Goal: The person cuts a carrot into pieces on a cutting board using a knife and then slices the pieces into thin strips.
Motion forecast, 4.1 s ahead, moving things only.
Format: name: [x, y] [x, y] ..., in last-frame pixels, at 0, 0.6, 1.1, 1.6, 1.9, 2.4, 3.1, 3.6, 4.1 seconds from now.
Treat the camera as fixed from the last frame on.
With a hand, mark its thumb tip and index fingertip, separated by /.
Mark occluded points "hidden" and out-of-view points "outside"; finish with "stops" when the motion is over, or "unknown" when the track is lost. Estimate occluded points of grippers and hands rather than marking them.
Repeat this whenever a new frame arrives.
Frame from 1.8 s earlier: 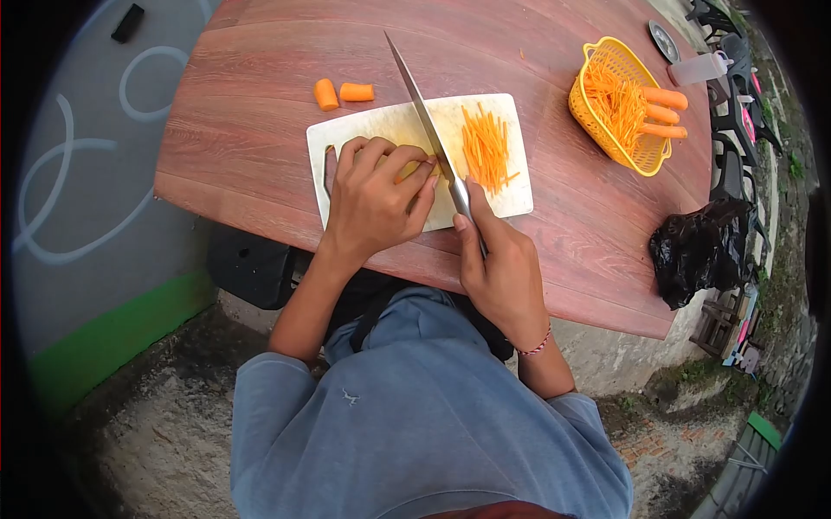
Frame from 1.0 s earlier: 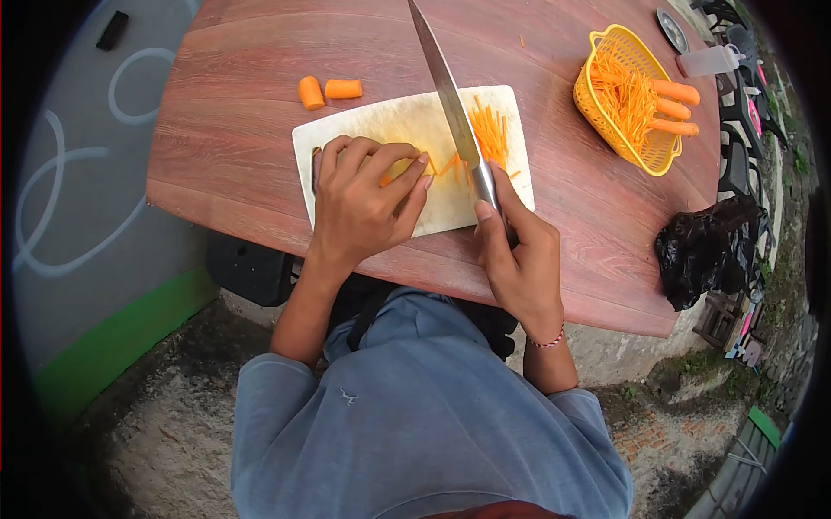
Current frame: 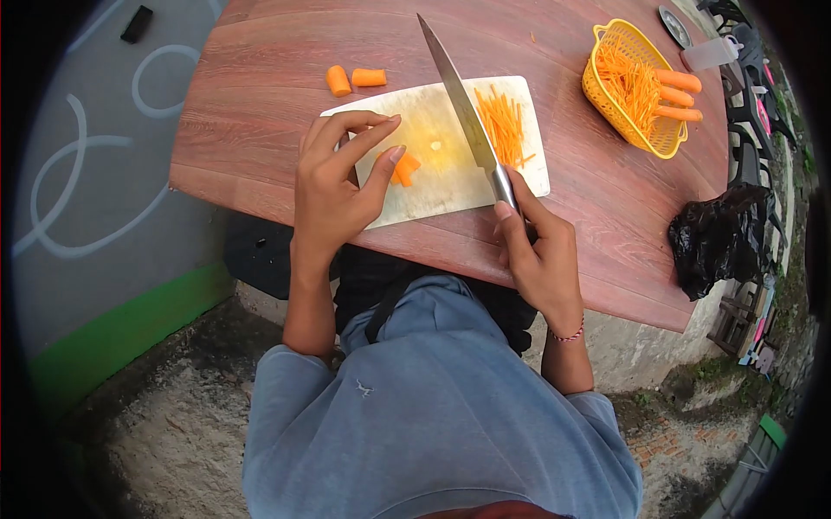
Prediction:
large steel kitchen knife: [474, 130] [466, 140] [466, 141] [459, 139] [457, 139] [455, 142] [457, 130] [451, 135] [441, 119]
flat carrot slice: [408, 162] [408, 158] [452, 146] [450, 147] stops
left hand: [395, 153]/[396, 123] [405, 178]/[401, 164] [436, 152]/[429, 132] [441, 165]/[440, 151] [440, 164]/[442, 150] [443, 164]/[441, 156] stops
right hand: [497, 210]/[502, 180] [491, 220]/[496, 181] [491, 220]/[496, 182] [482, 226]/[491, 185] [483, 227]/[491, 181] [475, 232]/[487, 184] [479, 216]/[491, 167] [472, 227]/[483, 177] [454, 199]/[470, 150]

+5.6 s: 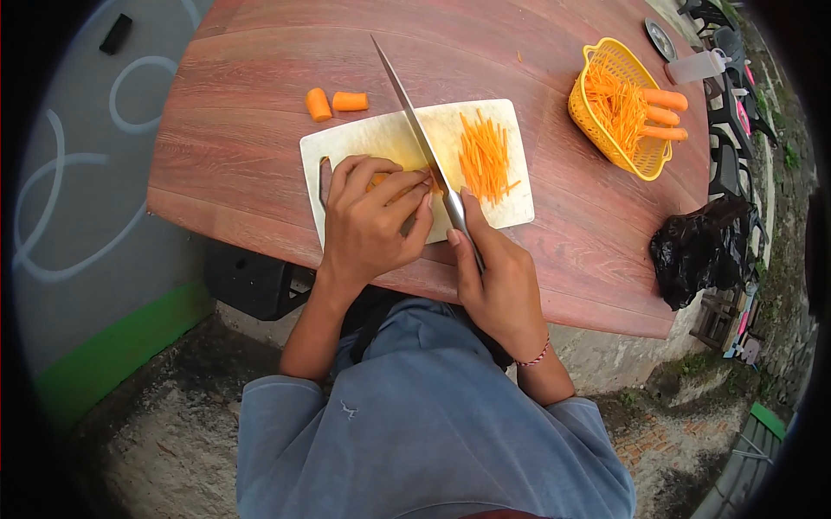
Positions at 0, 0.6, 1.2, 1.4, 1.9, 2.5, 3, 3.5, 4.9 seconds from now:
large steel kitchen knife: [430, 152] [432, 164] [422, 141] [449, 143] [437, 163] [430, 157] [431, 168] [424, 168] [462, 159]
left hand: [423, 199]/[423, 187] [423, 199]/[421, 188] [424, 198]/[421, 188] [420, 199]/[426, 184] [420, 208]/[428, 189] [426, 226]/[426, 201] [426, 225]/[424, 200] [424, 224]/[422, 199] [385, 203]/[383, 189]
right hand: [451, 237]/[464, 186] [455, 259]/[466, 207] [440, 224]/[454, 174] [465, 227]/[478, 184] [456, 256]/[470, 205] [451, 245]/[460, 200] [452, 257]/[463, 210] [442, 253]/[454, 201] [482, 238]/[488, 200]

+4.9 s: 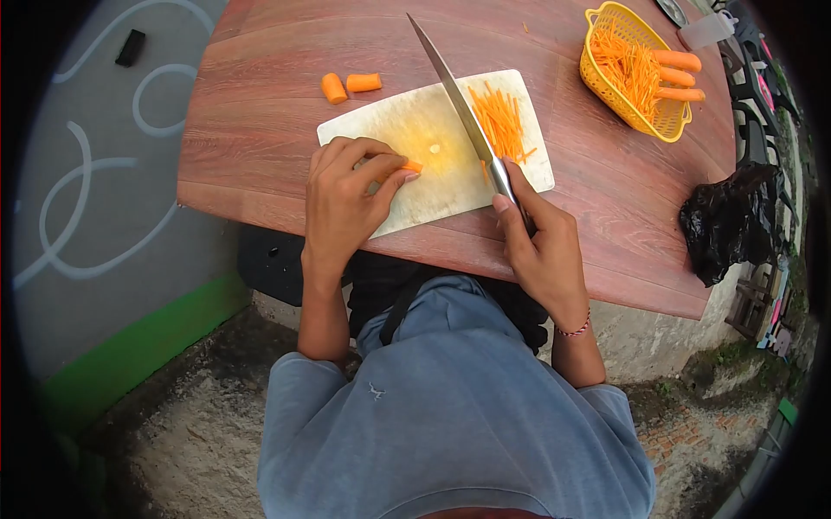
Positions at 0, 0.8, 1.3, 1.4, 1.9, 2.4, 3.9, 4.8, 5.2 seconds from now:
large steel kitchen knife: [473, 126] [474, 129] [460, 127] [459, 126] [451, 127] [448, 142] [443, 129] [454, 133] [454, 138]
flat carrot slice: [408, 166] [435, 141] [452, 144] stops
left hand: [402, 175]/[398, 161] [418, 141]/[420, 130] [440, 171]/[441, 155] [442, 166]/[442, 149] [445, 161]/[443, 150] [439, 164]/[439, 153] stops
right hand: [499, 203]/[504, 166] [500, 207]/[503, 169] [487, 206]/[490, 167] [485, 205]/[490, 166] [480, 210]/[483, 164] [468, 229]/[478, 174] [463, 194]/[467, 149] [483, 215]/[489, 177] [479, 226]/[489, 185]

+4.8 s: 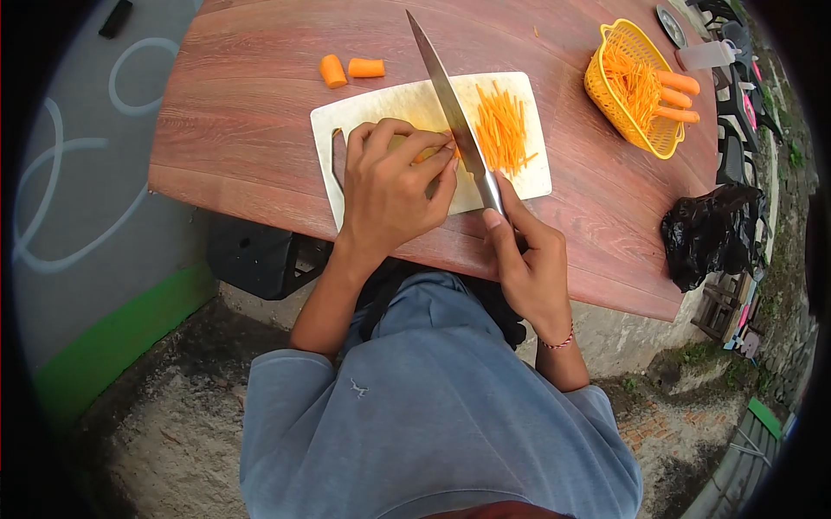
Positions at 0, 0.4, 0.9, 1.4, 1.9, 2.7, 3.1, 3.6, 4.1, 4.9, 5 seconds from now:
large steel kitchen knife: [462, 131] [461, 137] [472, 109] [460, 127] [458, 129] [457, 113] [459, 125] [457, 134] [474, 112] [472, 133] [487, 127]
left hand: [444, 164]/[450, 149] [449, 166]/[447, 150] [446, 169]/[447, 153] [444, 168]/[448, 153] [448, 168]/[446, 152] [446, 169]/[444, 154] [441, 168]/[448, 152] [446, 169]/[444, 153] [446, 170]/[450, 154] [397, 159]/[403, 141] [392, 163]/[398, 147]
right hand: [487, 218]/[493, 179] [482, 228]/[492, 187] [488, 181]/[492, 154] [481, 214]/[488, 173] [479, 215]/[488, 173] [474, 192]/[486, 150] [480, 213]/[488, 169] [477, 221]/[486, 175] [492, 181]/[493, 153] [490, 212]/[491, 177] [503, 203]/[504, 169]

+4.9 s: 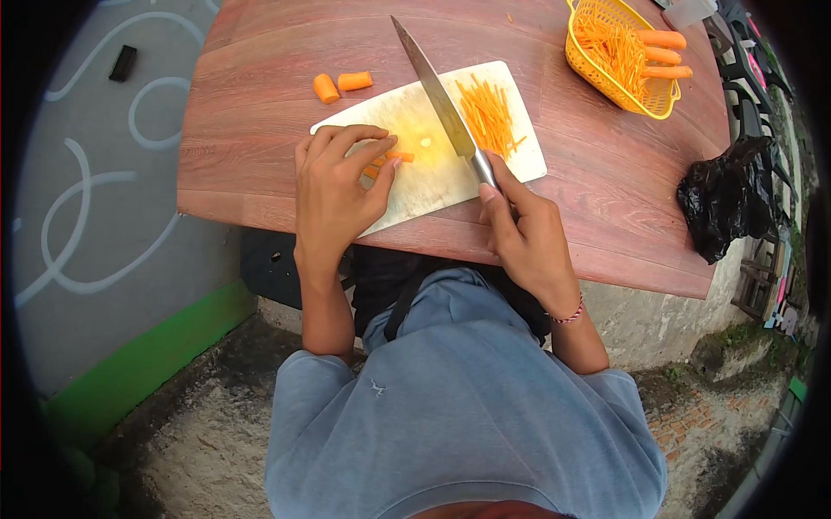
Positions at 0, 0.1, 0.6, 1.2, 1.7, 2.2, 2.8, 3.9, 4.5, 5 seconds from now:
large steel kitchen knife: [454, 123] [468, 115] [469, 120] [463, 127] [446, 128] [443, 129] [433, 116] [435, 137] [447, 118] [439, 133]
flat carrot slice: [396, 157] [396, 157] [400, 159] [430, 144] stops
left hand: [389, 157]/[391, 140] [386, 163]/[389, 147] [393, 167]/[395, 157] [413, 153]/[417, 134] [427, 155]/[427, 143] [427, 154]/[430, 143] [429, 156]/[432, 144] [431, 161]/[430, 150] stops
right hand: [482, 195]/[483, 163] [493, 185]/[494, 153] [494, 191]/[494, 157] [491, 198]/[491, 163] [476, 199]/[476, 162] [473, 202]/[475, 161] [454, 181]/[463, 140] [459, 213]/[469, 162] [471, 183]/[472, 153] [467, 205]/[471, 165]

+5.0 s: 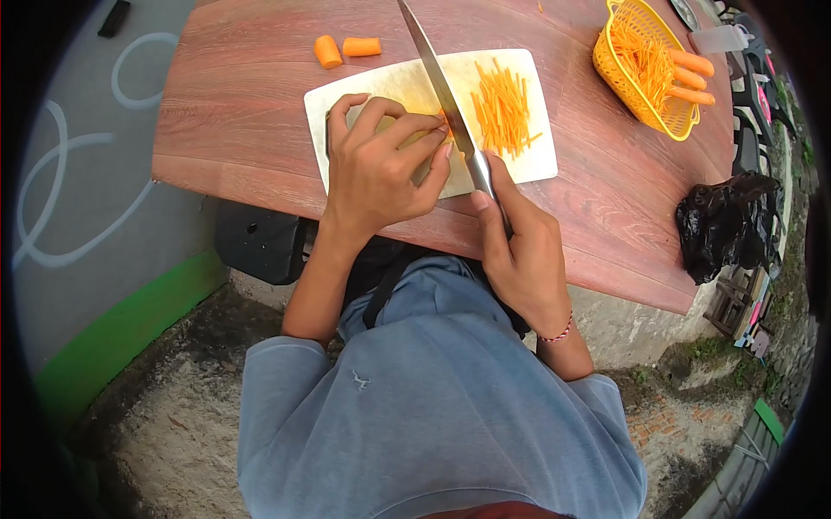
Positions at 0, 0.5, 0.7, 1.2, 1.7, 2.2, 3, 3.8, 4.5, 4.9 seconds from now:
large steel kitchen knife: [454, 117] [443, 96] [453, 97] [452, 107] [452, 120] [456, 93] [450, 118] [477, 89] [490, 105] [490, 109]
left hand: [438, 146]/[439, 135] [439, 149]/[438, 136] [437, 148]/[439, 133] [441, 149]/[437, 136] [436, 149]/[440, 135] [435, 148]/[440, 134] [438, 151]/[434, 139] [441, 152]/[439, 137] [355, 142]/[361, 122] [359, 149]/[353, 138]
right hand: [477, 201]/[485, 157] [452, 172]/[469, 121] [475, 170]/[485, 130] [476, 191]/[482, 149] [471, 205]/[482, 154] [476, 162]/[481, 128] [474, 199]/[480, 152] [495, 160]/[497, 130] [506, 180]/[512, 150] [506, 183]/[511, 148]

